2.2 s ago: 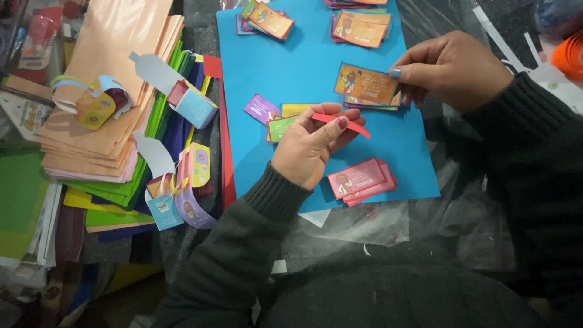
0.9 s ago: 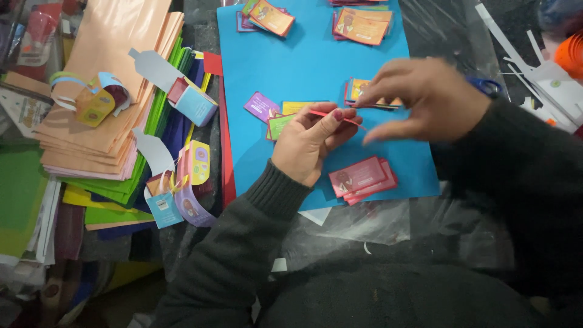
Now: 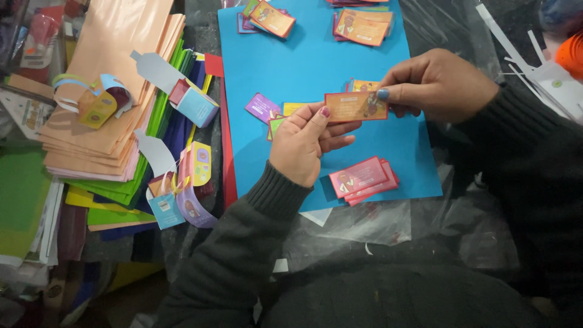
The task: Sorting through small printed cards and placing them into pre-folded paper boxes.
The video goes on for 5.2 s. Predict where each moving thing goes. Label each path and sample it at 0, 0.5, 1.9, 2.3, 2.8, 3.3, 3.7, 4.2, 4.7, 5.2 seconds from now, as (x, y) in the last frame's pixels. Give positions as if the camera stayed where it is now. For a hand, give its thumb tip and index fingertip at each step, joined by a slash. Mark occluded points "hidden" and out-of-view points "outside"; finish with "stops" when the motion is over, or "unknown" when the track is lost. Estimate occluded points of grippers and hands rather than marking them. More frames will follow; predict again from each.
orange card with red border: (356, 107) (352, 99) (353, 115) (353, 116) (353, 116) (365, 80) (375, 51) (402, 20) (358, 94) (336, 110)
left hand: (322, 108)/(337, 105) (337, 115)/(343, 100) (326, 115)/(320, 97) (327, 114)/(323, 100) (327, 113)/(324, 103) (302, 99)/(302, 91) (282, 91)/(277, 79) (304, 128)/(298, 98) (322, 109)/(316, 97) (316, 110)/(313, 115)
right hand: (385, 95)/(380, 102) (383, 91)/(378, 101) (389, 105)/(388, 110) (389, 108)/(385, 109) (388, 107)/(386, 110) (402, 73)/(395, 74) (413, 51)/(407, 55) (439, 26)/(436, 35) (390, 85)/(386, 89) (395, 29)/(405, 21)

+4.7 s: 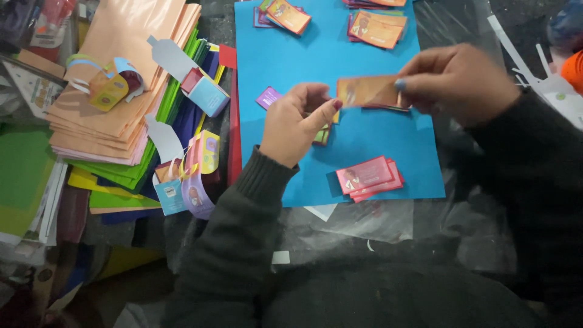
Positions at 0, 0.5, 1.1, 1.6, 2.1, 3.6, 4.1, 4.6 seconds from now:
orange card with red border: (371, 91) (347, 107) (327, 80) (321, 75) (323, 77) (353, 92) (389, 55) (378, 21)
orange card with red border: (376, 30) (376, 30) (374, 33) (387, 80) (384, 98) stops
left hand: (335, 104)/(328, 92) (329, 105)/(324, 110) (305, 88)/(302, 95) (298, 85)/(296, 91) (300, 86)/(298, 92) (323, 100)/(324, 97) (326, 102)/(326, 104) (324, 103)/(325, 103)
right hand: (404, 84)/(399, 88) (410, 29)/(420, 23) (389, 40)/(403, 26) (412, 69)/(419, 73) (405, 87)/(425, 77) (373, 90)/(369, 82) (410, 51)/(412, 50) (399, 31)/(409, 21)

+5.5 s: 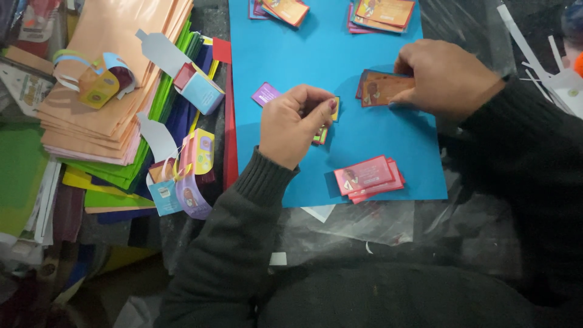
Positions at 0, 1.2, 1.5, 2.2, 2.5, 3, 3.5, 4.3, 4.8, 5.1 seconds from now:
stack of multicolored cards with orange top: (387, 90) (377, 91) (380, 88) (375, 79) (376, 76) (376, 71) (379, 80) (363, 69) stops
left hand: (333, 103)/(332, 103) (352, 117)/(345, 83) (368, 92)/(362, 85) (353, 79)/(356, 77) (351, 79)/(354, 73) (350, 79)/(358, 64) (371, 98)/(379, 84) (382, 86)/(381, 86) (345, 56)/(375, 81) (364, 77)/(373, 83)
right hand: (395, 100)/(404, 72) (394, 106)/(388, 84) (392, 100)/(387, 85) (394, 79)/(385, 64) (387, 94)/(373, 51) (389, 79)/(378, 48) (389, 85)/(381, 64) (387, 76)/(390, 38) (385, 86)/(396, 74) (405, 70)/(396, 45)

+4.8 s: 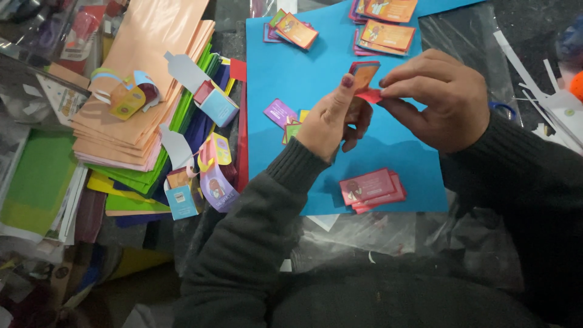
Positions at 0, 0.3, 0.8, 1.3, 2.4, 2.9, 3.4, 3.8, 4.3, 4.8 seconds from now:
left hand: (343, 77)/(373, 99) (363, 95)/(372, 100) (366, 100)/(374, 98) (368, 99)/(373, 100) (374, 112)/(377, 102) (368, 107)/(374, 100) (372, 106)/(379, 94) (373, 106)/(378, 92) (368, 97)/(374, 99) (370, 102)/(376, 97)
right hand: (381, 104)/(389, 92) (397, 89)/(388, 67) (396, 92)/(376, 74) (388, 99)/(388, 85) (393, 95)/(383, 71) (390, 96)/(382, 79) (397, 92)/(382, 77) (394, 95)/(399, 84) (397, 110)/(385, 95) (404, 97)/(381, 72)

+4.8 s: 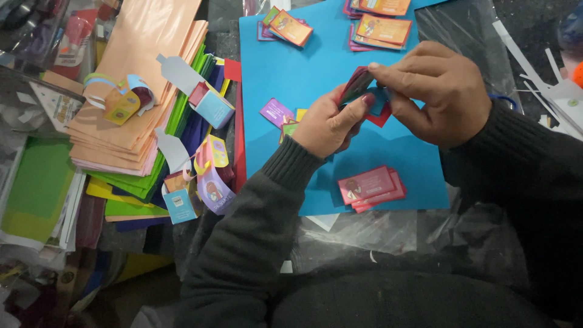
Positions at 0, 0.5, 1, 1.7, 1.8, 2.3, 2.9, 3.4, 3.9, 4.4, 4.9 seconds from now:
stack of multicolored cards with orange top: (358, 87) (359, 86) (360, 87) (359, 89) (359, 89) (360, 89) (359, 91) (360, 94) (375, 106) (385, 112) (381, 100)
left hand: (365, 98)/(372, 93) (365, 98)/(369, 100) (365, 95)/(372, 101) (366, 101)/(372, 96) (365, 101)/(372, 91) (363, 100)/(372, 91) (366, 106)/(370, 96) (367, 107)/(370, 92) (366, 107)/(377, 104) (381, 130)/(389, 124) (320, 164)/(306, 133)
right hand: (399, 93)/(374, 68) (398, 95)/(374, 71) (395, 95)/(388, 84) (396, 98)/(378, 71) (396, 95)/(379, 73) (398, 101)/(390, 91) (397, 100)/(377, 82) (390, 105)/(383, 93) (378, 131)/(369, 93) (408, 103)/(393, 101) unknown

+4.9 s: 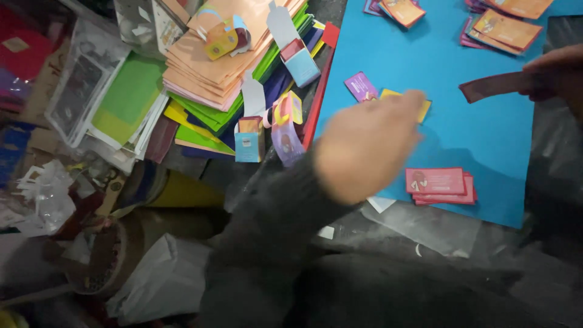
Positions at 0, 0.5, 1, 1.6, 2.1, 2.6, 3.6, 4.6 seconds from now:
stack of multicolored cards with orange top: (482, 99) (479, 86) (451, 82) (369, 49) (336, 33) (332, 36) (317, 35) (302, 45)
light blue paper box with open flap: (301, 65) (308, 60) (301, 52) (317, 53) (320, 52) (320, 52) (317, 53) (303, 58)
left hand: (414, 137)/(413, 101) (303, 62)/(275, 67) (312, 57)/(284, 57) (322, 72)/(291, 50) (326, 72)/(301, 43) (326, 70)/(304, 41) (324, 66)/(296, 41) (365, 115)/(338, 83)

